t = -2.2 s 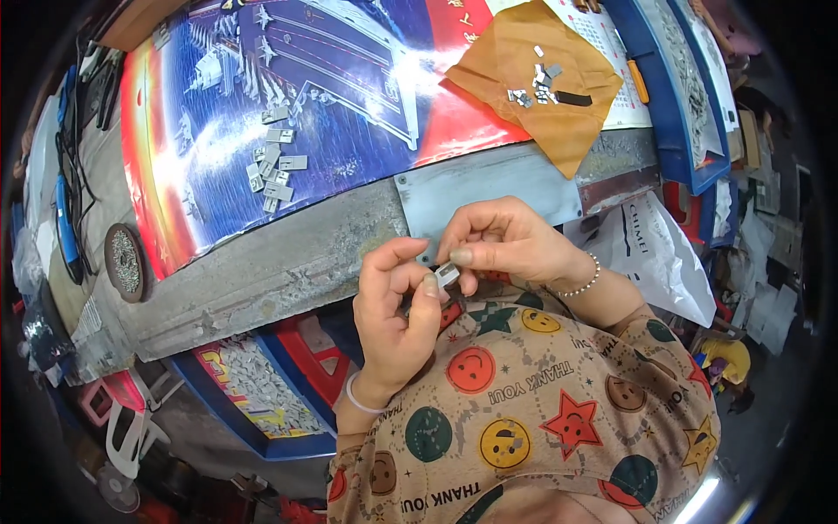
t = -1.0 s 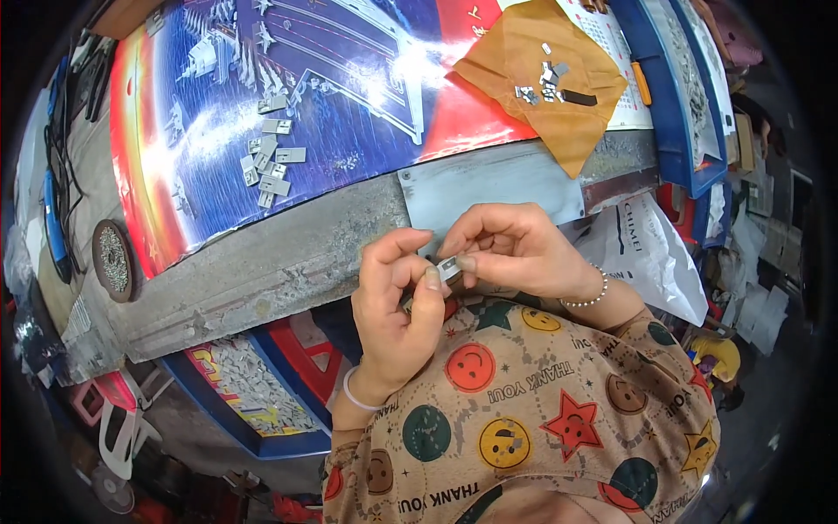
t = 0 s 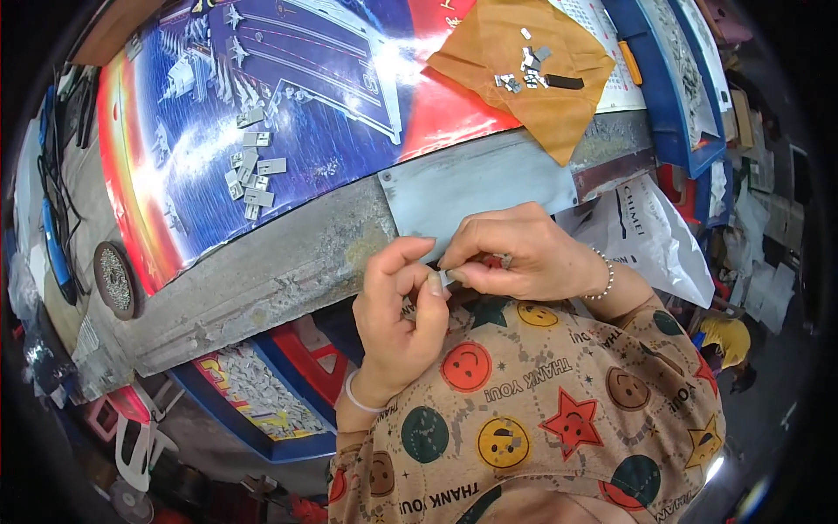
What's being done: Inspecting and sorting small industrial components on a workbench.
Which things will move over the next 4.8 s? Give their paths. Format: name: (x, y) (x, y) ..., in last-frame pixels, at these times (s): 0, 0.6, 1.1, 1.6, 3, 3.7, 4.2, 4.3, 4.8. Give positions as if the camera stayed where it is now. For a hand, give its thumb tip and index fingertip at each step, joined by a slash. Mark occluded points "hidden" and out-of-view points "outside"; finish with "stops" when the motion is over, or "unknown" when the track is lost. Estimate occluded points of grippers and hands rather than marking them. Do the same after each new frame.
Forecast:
grey rectangular metal plate: (444, 278) (447, 275) (458, 256) (462, 226) (169, 96) (146, 73) (143, 57) (143, 57) (124, 50)
left hand: (430, 280)/(416, 243) (422, 275)/(410, 238) (430, 275)/(407, 232) (418, 258)/(423, 216) (177, 109)/(171, 97) (147, 84)/(145, 77) (142, 69)/(137, 64) (142, 69)/(137, 64) (167, 104)/(164, 95)
right hand: (465, 269)/(457, 263) (466, 283)/(454, 257) (467, 269)/(457, 245) (464, 251)/(455, 220) (459, 214)/(458, 188) (460, 216)/(459, 193) (462, 213)/(458, 192) (463, 213)/(459, 193) (457, 201)/(455, 187)

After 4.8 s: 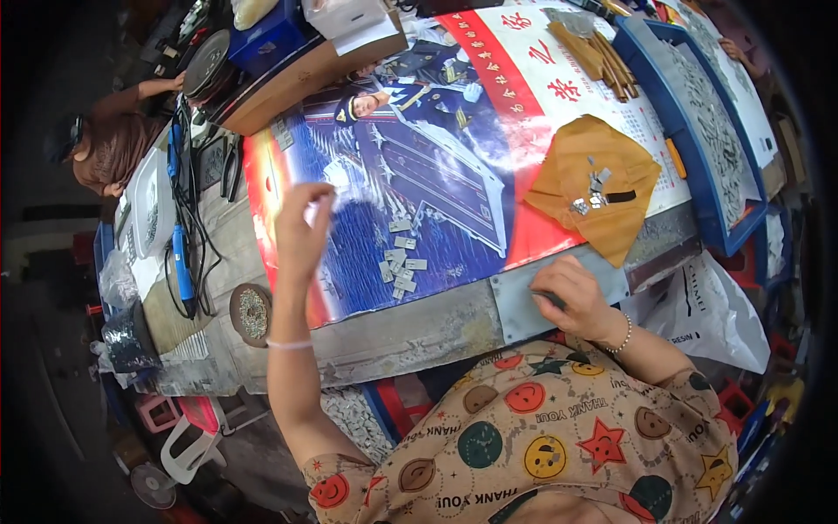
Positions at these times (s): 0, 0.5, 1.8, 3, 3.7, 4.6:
grey rectangular metal plate: hidden hidden (512, 349) (521, 365) (515, 375) (531, 365)
tiny silver metal insert: hidden hidden hidden hidden (591, 223) (533, 352)
left hand: (328, 198)/(325, 191) (374, 231)/(365, 226) (512, 352)/(505, 343) (513, 368)/(515, 356) (504, 373)/(507, 363) (524, 354)/(525, 353)
right hand: (540, 297)/(540, 288) (524, 304)/(529, 299) (523, 338)/(511, 341) (573, 209)/(576, 202) (587, 215)/(586, 210) (548, 338)/(540, 337)

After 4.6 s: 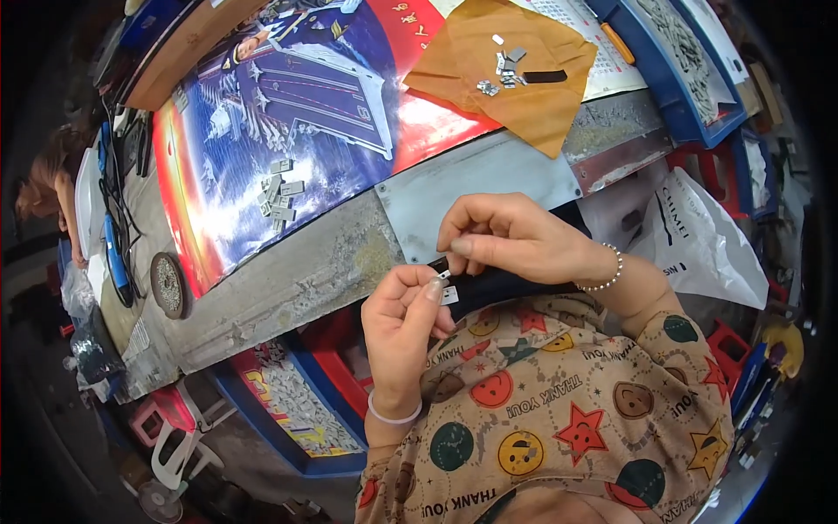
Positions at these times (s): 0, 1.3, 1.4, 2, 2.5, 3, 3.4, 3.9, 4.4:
grey rectangular metal plate: (448, 296) hidden hidden (425, 278) (430, 278) (432, 278) (435, 277) stops
tiny silver metal insert: (444, 275) (425, 272) (426, 275) (429, 270) (434, 275) (435, 274) (438, 274) (439, 270) hidden
left hand: (433, 281)/(437, 280) (428, 291)/(407, 281) (429, 292)/(408, 286) (419, 287)/(401, 260) stops
right hand: (459, 251)/(449, 253) (439, 281)/(443, 267) (436, 283)/(439, 264) (435, 274)/(436, 262) (437, 272)/(427, 266) (445, 280)/(426, 269) (448, 279)/(428, 268) (449, 274)/(428, 265) (445, 260)/(431, 255)

